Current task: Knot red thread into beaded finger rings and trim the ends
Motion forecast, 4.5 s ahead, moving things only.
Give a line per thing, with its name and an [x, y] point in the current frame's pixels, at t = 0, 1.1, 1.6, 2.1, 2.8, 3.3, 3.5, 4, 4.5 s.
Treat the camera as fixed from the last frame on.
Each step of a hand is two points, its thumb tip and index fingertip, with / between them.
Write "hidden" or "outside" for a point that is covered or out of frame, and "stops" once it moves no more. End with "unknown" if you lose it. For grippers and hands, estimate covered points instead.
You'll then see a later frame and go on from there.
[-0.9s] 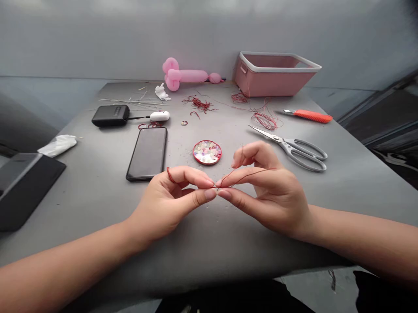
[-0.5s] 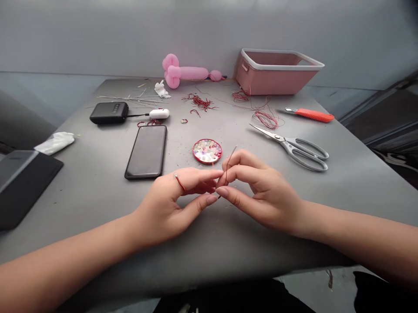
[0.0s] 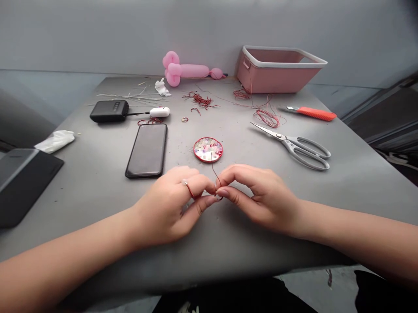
red thread ring with a pale purple bead and loose ends: [218, 195] [219, 194] [221, 192] [219, 192] [220, 197] [219, 198] [219, 198] [217, 200] [218, 204]
left hand: [210, 195]/[213, 196] [209, 192]/[218, 198] [216, 196]/[217, 194] [214, 196]/[218, 197] [215, 197]/[219, 206] [217, 194]/[216, 206] [212, 197]/[218, 204] [210, 196]/[214, 207] [209, 202]/[213, 209]
right hand: [220, 190]/[220, 194] [222, 192]/[217, 192] [227, 192]/[223, 199] [217, 195]/[222, 193] [226, 189]/[221, 199] [231, 203]/[224, 214] [224, 205]/[227, 209] [221, 203]/[221, 199] [225, 204]/[225, 211]

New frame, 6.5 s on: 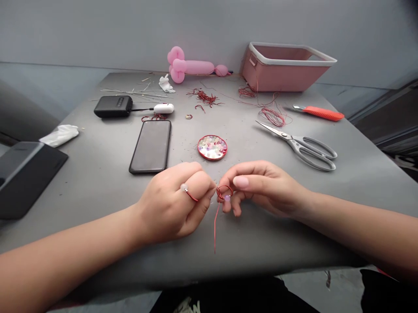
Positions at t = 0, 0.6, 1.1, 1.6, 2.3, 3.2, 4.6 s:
red thread ring with a pale purple bead and loose ends: [224, 194] [219, 188] [219, 187] [221, 187] [221, 186] [221, 185] [226, 215]
left hand: [208, 191]/[210, 201] [211, 185]/[207, 199] [211, 186]/[208, 199] [213, 188]/[211, 201] [212, 188]/[211, 201] [212, 186]/[211, 199] [217, 216]/[213, 220]
right hand: [226, 188]/[220, 197] [219, 196]/[218, 188] [229, 196]/[226, 205] [228, 192]/[229, 201] [229, 197]/[229, 207] [228, 187]/[228, 197] [230, 217]/[222, 214]

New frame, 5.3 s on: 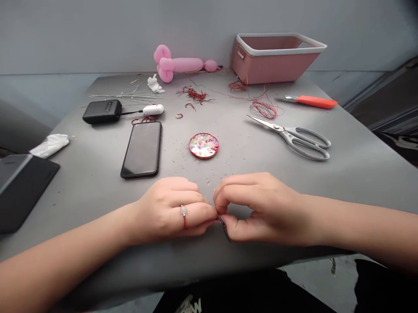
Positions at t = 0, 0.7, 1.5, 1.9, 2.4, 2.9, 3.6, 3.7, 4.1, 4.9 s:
red thread ring with a pale purple bead and loose ends: [220, 220] [221, 220] [221, 218] [222, 214] [222, 216] [213, 193] [211, 186] [211, 186] [212, 189] [213, 203]
left hand: [213, 218]/[215, 221] [204, 221]/[202, 228] [211, 212]/[221, 224] [209, 211]/[215, 220] [218, 214]/[215, 229] [209, 199]/[211, 202] [206, 189]/[213, 198] [204, 187]/[214, 195] [204, 193]/[211, 200] [209, 199]/[214, 208]
right hand: [231, 214]/[227, 222] [231, 214]/[234, 225] [238, 215]/[234, 238] [222, 211]/[224, 219] [236, 196]/[234, 209] [215, 194]/[218, 197] [211, 192]/[215, 186] [210, 190]/[214, 187] [206, 194]/[211, 188] [227, 207]/[225, 225]

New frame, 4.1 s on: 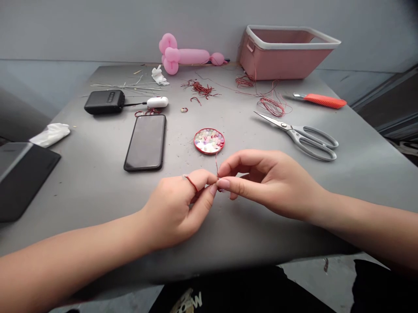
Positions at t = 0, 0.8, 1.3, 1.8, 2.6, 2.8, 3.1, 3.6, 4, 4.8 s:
red thread ring with a pale purple bead and loose ends: [219, 185] [223, 199] [229, 196] [227, 198] [226, 202] [224, 199] [228, 204] [229, 212] [233, 211] [230, 208]
left hand: [211, 189]/[217, 196] [217, 195]/[223, 204] [220, 203]/[225, 217] [214, 196]/[222, 205] [213, 200]/[219, 211] [208, 198]/[217, 209] [205, 195]/[216, 205] [214, 206]/[220, 220] [217, 203]/[224, 216] [215, 203]/[224, 217]
right hand: [215, 190]/[219, 184] [239, 204]/[234, 222] [242, 231]/[261, 239] [249, 216]/[240, 223] [235, 200]/[241, 216] [235, 199]/[237, 216] [229, 200]/[229, 206] [234, 208]/[235, 215] [232, 209]/[233, 213] [240, 161]/[246, 172]

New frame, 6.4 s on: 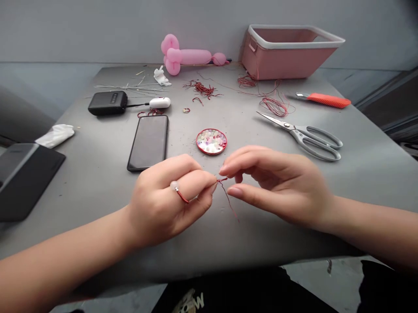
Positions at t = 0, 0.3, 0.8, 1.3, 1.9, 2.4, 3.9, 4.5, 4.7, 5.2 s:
red thread ring with a pale purple bead and loose ends: [222, 181] [220, 187] [223, 186] [226, 195] [231, 199] [232, 199] [222, 182] [230, 194] [221, 181] [224, 180]
left hand: [208, 182]/[215, 190] [209, 186]/[211, 196] [214, 187]/[216, 195] [213, 187]/[219, 197] [219, 196]/[224, 205] [224, 195]/[223, 213] unknown
right hand: [232, 191]/[226, 184] [228, 187]/[223, 191] [229, 188]/[229, 193] [229, 200]/[227, 197] [232, 197]/[232, 201] [235, 187]/[239, 197] [235, 189]/[228, 201] [239, 208]/[241, 222] [236, 190]/[225, 207] [225, 186]/[230, 187]

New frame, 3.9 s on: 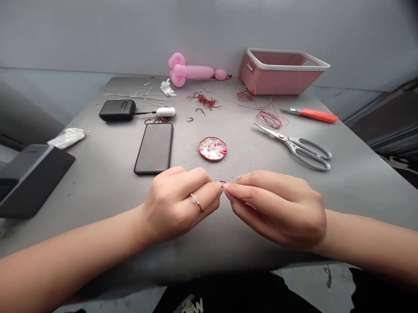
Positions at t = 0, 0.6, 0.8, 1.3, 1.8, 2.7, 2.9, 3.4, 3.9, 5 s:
red thread ring with a pale purple bead and loose ends: [223, 184] [231, 195] [223, 183] [226, 183] [228, 189] [228, 194] [229, 191] [223, 189] [223, 194] [228, 197]
right hand: [235, 191]/[229, 202] [239, 207]/[240, 221] [236, 192]/[226, 207] [226, 188]/[231, 189] [229, 192]/[233, 195] [233, 193]/[236, 199] [230, 193]/[235, 196] [223, 196]/[229, 194] [227, 195]/[230, 199] [225, 197]/[229, 199]

